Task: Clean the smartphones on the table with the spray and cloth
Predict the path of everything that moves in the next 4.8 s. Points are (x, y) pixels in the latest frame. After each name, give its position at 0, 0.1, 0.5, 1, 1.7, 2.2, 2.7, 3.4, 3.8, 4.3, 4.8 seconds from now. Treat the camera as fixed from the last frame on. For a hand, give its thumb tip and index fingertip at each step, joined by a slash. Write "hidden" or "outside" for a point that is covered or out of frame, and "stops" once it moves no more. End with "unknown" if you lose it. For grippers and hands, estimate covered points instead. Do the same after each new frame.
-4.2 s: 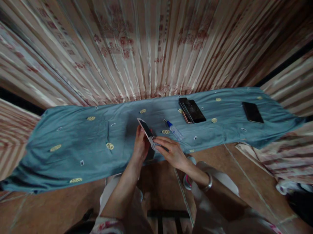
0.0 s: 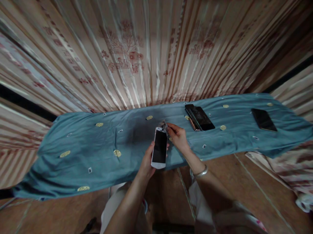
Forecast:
white smartphone: (159, 148) (159, 147) (155, 145) (152, 143) (144, 141) (147, 139) (152, 139) (163, 144) (163, 147) (160, 148) (156, 145)
small grey cleaning cloth: (165, 127) (165, 127) (161, 131) (156, 133) (151, 151) (146, 157) (149, 147) (163, 128) (165, 128) (159, 131) (147, 149)
left hand: (155, 141)/(163, 141) (154, 141)/(163, 141) (149, 139)/(158, 138) (145, 138)/(151, 137) (137, 136)/(147, 136) (143, 138)/(147, 135) (153, 141)/(152, 135) (165, 148)/(164, 139) (161, 144)/(163, 139) (154, 141)/(160, 139) unknown
right hand: (167, 128)/(162, 126) (166, 128)/(162, 125) (164, 132)/(159, 128) (161, 137)/(155, 133) (155, 154)/(150, 152) (148, 160)/(144, 156) (152, 150)/(148, 145) (167, 129)/(163, 126) (168, 127)/(166, 127) (163, 135)/(156, 130) (153, 154)/(144, 151)

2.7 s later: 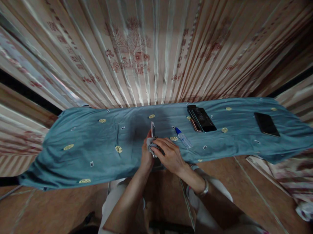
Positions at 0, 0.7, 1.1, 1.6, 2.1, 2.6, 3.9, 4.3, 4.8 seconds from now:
white smartphone: (153, 136) (164, 143) (164, 146) (161, 146) (157, 143) (153, 140) (150, 137) (158, 141) (164, 146)
small grey cleaning cloth: (151, 144) (164, 126) (167, 127) (161, 130) (148, 146) (156, 138) (152, 146) (163, 133) (166, 129)
left hand: (155, 139)/(154, 133) (166, 146)/(165, 138) (162, 142)/(164, 138) (155, 139)/(162, 137) unknown
right hand: (153, 147)/(149, 142) (169, 128)/(165, 125) (170, 126)/(167, 126) (164, 133)/(158, 128) (153, 152)/(145, 147) (161, 142)/(154, 138) (157, 152)/(148, 149) (168, 137)/(161, 133) (171, 132)/(165, 128)

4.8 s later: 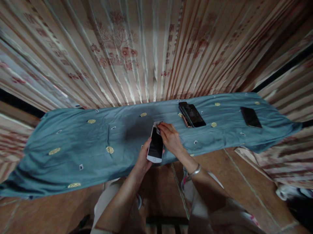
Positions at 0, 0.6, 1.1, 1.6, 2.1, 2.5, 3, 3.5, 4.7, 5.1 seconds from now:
white smartphone: (156, 144) (155, 142) (146, 137) (150, 136) (150, 137) (151, 136) (154, 138) (160, 142) (164, 143) (159, 141)
small grey cleaning cloth: (157, 127) (159, 128) (147, 142) (158, 136) (160, 137) (160, 138) (162, 135) (164, 130) (165, 125) (165, 127)
left hand: (152, 138)/(156, 138) (150, 137)/(154, 136) (141, 133)/(146, 135) (144, 131)/(149, 132) (147, 133)/(146, 130) (159, 141)/(150, 130) (162, 146)/(150, 132) (167, 148)/(161, 136) (168, 146)/(168, 142) (156, 139)/(163, 139)
right hand: (162, 130)/(155, 126) (164, 130)/(157, 126) (151, 147)/(143, 143) (159, 137)/(157, 134) (160, 135)/(158, 133) (160, 136)/(158, 133) (162, 135)/(161, 132) (166, 129)/(165, 128) (170, 128)/(164, 124) (168, 129)/(163, 126)

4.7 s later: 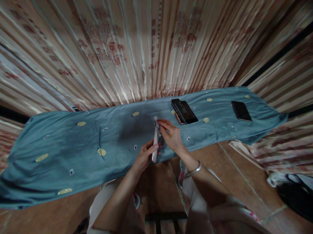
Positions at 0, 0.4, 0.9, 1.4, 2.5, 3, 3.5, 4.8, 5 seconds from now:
white smartphone: (156, 142) (150, 141) (153, 144) (154, 144) (136, 133) (150, 140) stops
small grey cleaning cloth: (156, 124) (156, 126) (151, 124) (154, 125) (147, 140) (146, 131) (153, 123) (154, 124) (153, 126)
left hand: (159, 145)/(160, 140) (147, 139)/(155, 138) (151, 140)/(157, 144) (150, 139)/(158, 145) (133, 130)/(140, 131) (149, 137)/(151, 132) (149, 137)/(153, 134) (148, 136)/(154, 135) (146, 136)/(152, 134)
right hand: (161, 126)/(155, 123) (160, 127)/(155, 125) (156, 130)/(149, 124) (158, 129)/(151, 124) (150, 142)/(143, 141) (152, 138)/(143, 131) (158, 132)/(150, 123) stops

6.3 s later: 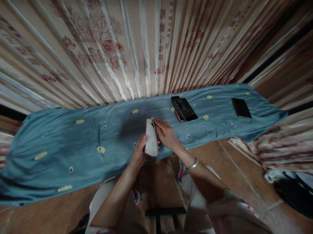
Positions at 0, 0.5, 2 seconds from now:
white smartphone: (151, 138) (146, 135) (136, 131)
small grey cleaning cloth: (153, 122) (149, 126) (147, 137)
left hand: (148, 135)/(153, 133) (142, 132)/(148, 129) (132, 127)/(138, 128)
right hand: (158, 127)/(150, 120) (152, 132)/(145, 127) (151, 140)/(144, 135)

